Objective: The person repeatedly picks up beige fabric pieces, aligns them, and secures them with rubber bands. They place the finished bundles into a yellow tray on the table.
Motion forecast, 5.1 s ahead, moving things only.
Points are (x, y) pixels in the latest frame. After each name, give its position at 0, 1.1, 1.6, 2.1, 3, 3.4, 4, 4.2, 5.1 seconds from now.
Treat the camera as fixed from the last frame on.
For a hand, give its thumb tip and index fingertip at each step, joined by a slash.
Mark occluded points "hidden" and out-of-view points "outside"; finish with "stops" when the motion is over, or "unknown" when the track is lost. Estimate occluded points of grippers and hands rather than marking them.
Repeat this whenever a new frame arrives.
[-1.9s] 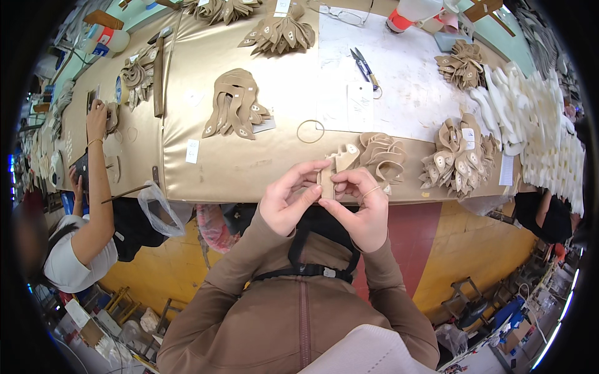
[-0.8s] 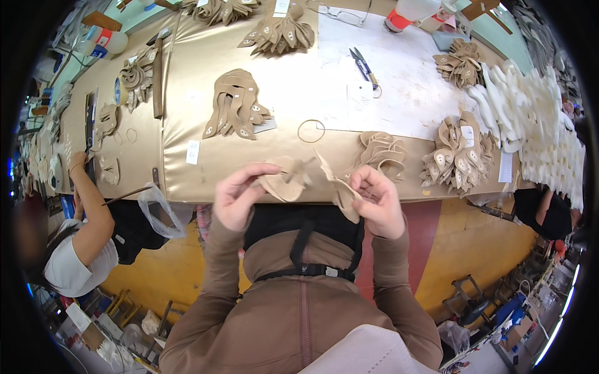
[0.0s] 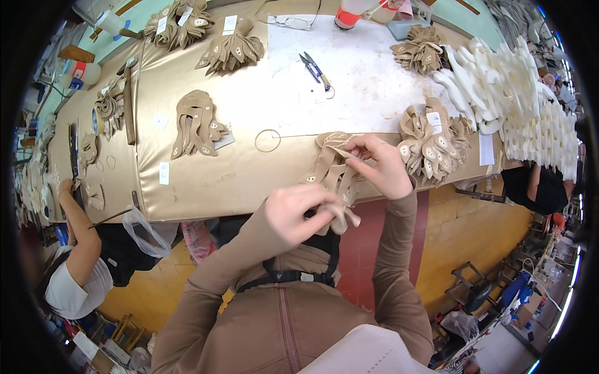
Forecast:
bundle of beige fabric pieces: (333, 166) (333, 175) (299, 174) (276, 175) (293, 226) (257, 166) (285, 185) (267, 153) (307, 162)
thin tan rubber band: hidden hidden (343, 158) (348, 158) (313, 177) (322, 194) (276, 163) (266, 156) hidden
left hand: (326, 213)/(332, 205) (333, 184)/(315, 140) (315, 203)/(315, 168) (282, 191)/(300, 163) (286, 239)/(295, 216) (260, 175)/(283, 163) (287, 211)/(289, 205) (268, 180)/(271, 163) (308, 183)/(307, 168)
right hand: (351, 160)/(350, 146) (334, 189)/(340, 164) (303, 185)/(307, 145) (337, 174)/(338, 156) (280, 218)/(252, 172) (397, 273)/(432, 181) (279, 233)/(247, 209) (298, 185)/(275, 163) (296, 170)/(315, 138)

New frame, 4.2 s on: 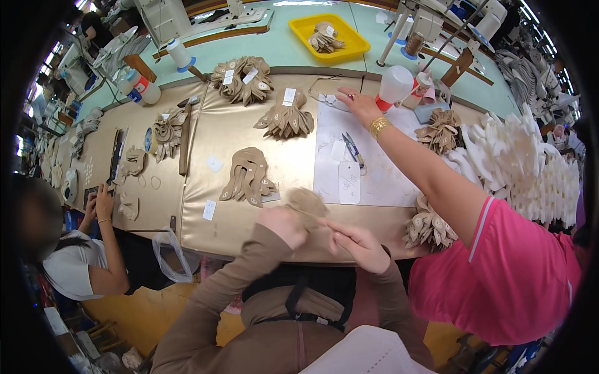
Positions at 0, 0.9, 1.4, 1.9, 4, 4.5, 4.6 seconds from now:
bundle of beige fabric pieces: (306, 213) (341, 224) (374, 233) (333, 43) hidden hidden hidden
bundle of beige fabric pieces: (286, 117) (286, 117) (286, 117) (286, 117) (321, 235) (317, 245) (320, 242)
small white paper label: (289, 96) (289, 96) (289, 96) hidden hidden (319, 240) (316, 240)
left hand: (301, 236)/(306, 222) (338, 241)/(337, 230) (327, 232)/(332, 182) (343, 66)/(324, 49) (319, 247)/(316, 221) (318, 253)/(317, 212) (316, 255)/(322, 215)
right hand: (331, 241)/(315, 221) (332, 230)/(349, 206) (380, 228)/(398, 207) (349, 224)/(357, 209) (339, 248)/(321, 247) (340, 239)/(326, 212) (373, 190)/(369, 162)

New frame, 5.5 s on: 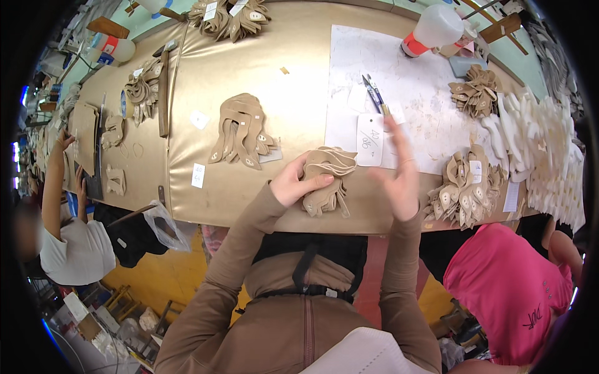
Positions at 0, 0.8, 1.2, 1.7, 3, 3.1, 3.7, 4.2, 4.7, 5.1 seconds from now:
bundle of beige fabric pieces: (327, 176) (327, 238) (299, 200) (307, 194) (286, 199) (275, 196) (251, 199) (280, 201) (244, 204) (243, 198)
thin tan rubber band: hidden (382, 232) (365, 154) hidden hidden hidden hidden (351, 209) hidden hidden
left hand: (331, 179)/(330, 156) (314, 228)/(322, 221) (303, 198)/(301, 170) (310, 197)/(316, 157) (296, 200)/(278, 153) (282, 197)/(270, 152) (252, 206)/(245, 151) (292, 223)/(274, 161) (254, 212)/(239, 156) (246, 208)/(236, 156)
right hand: (365, 159)/(387, 120) (331, 234)/(335, 221) (337, 153)/(342, 135) (440, 209)/(442, 198) (319, 209)/(317, 198) (324, 212)/(321, 200) (360, 171)/(357, 158) (304, 210)/(312, 183) (347, 199)/(352, 181) (354, 216)/(351, 198)

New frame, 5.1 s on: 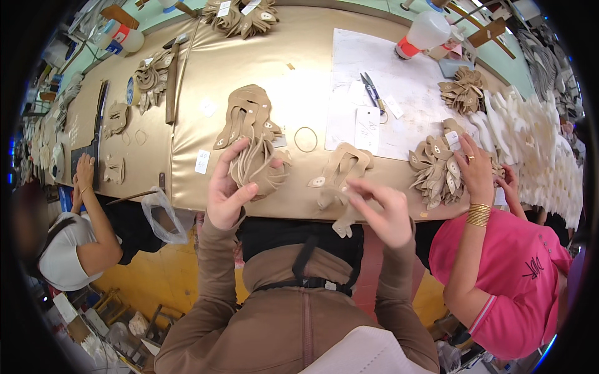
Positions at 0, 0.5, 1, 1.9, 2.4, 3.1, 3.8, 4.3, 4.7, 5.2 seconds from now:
bundle of beige fabric pieces: (256, 168) (293, 176) (278, 177) (300, 176) (251, 166) (299, 173) (268, 171) (285, 171) (300, 181) (248, 168)
thin tan rubber band: hidden hidden hidden (354, 199) (387, 220) (357, 193) hidden hidden (363, 196) (385, 217)
left hand: (254, 185)/(246, 137) (283, 196)/(284, 151) (272, 189)/(274, 149) (296, 195)/(295, 152) (243, 172)/(245, 136) (301, 200)/(299, 152) (273, 179)/(258, 135) (288, 193)/(272, 134) (303, 209)/(291, 146) (248, 176)/(236, 129)
right hand: (355, 198)/(352, 180) (360, 178)/(363, 161) (348, 188)/(352, 171) (308, 202)/(319, 166) (351, 220)/(340, 214) (311, 194)/(316, 174) (350, 191)/(344, 189) (356, 167)/(357, 155) (319, 195)/(319, 175) (341, 216)/(335, 209)

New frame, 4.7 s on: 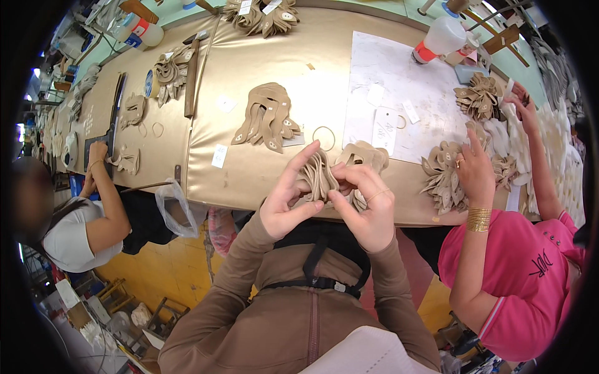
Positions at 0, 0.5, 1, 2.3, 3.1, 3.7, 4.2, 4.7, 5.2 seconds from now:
bundle of beige fabric pieces: (317, 178) (266, 163) (312, 175) (279, 164) (319, 177) (261, 170) (211, 180) (320, 180) (318, 191)
thin tan rubber band: (378, 195) (399, 217) (400, 189) hidden (381, 191) hidden hidden (372, 199) (377, 204)
left hand: (318, 206)/(310, 143) (266, 171)/(255, 125) (310, 196)/(302, 138) (272, 183)/(267, 127) (314, 202)/(312, 143) (236, 183)/(240, 126) (166, 191)/(159, 137) (309, 203)/(314, 144) (308, 193)/(304, 147)
right hand: (335, 193)/(336, 173) (356, 214)/(350, 207) (359, 179)/(361, 161) (370, 188)/(367, 184) (344, 185)/(347, 175) (368, 194)/(365, 194) (378, 164)/(377, 161) (329, 198)/(333, 181) (338, 196)/(344, 182)

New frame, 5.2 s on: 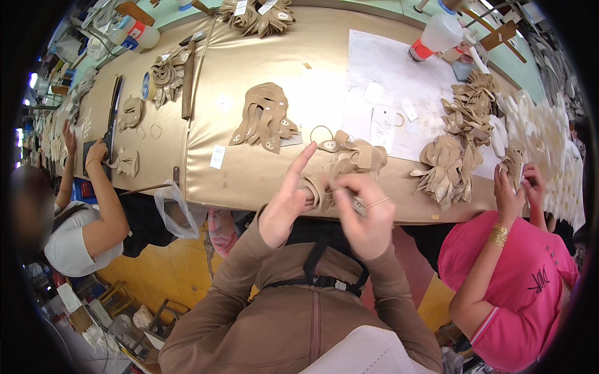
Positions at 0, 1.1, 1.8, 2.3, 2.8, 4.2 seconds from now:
bundle of beige fabric pieces: (316, 191) (355, 173) (327, 192) (318, 183) (299, 169) (304, 143)
thin tan rubber band: (376, 203) hidden hidden (404, 173) (376, 184) (376, 173)
left hand: (306, 193)/(302, 147) (337, 187)/(338, 167) (341, 209)/(338, 168) (327, 203)/(350, 175) (305, 173)/(321, 175) (319, 158)/(325, 145)
right hand: (336, 196)/(342, 181) (357, 173)/(382, 149) (324, 209)/(334, 187) (390, 183)/(385, 162) (404, 188)/(415, 151) (428, 192)/(421, 197)

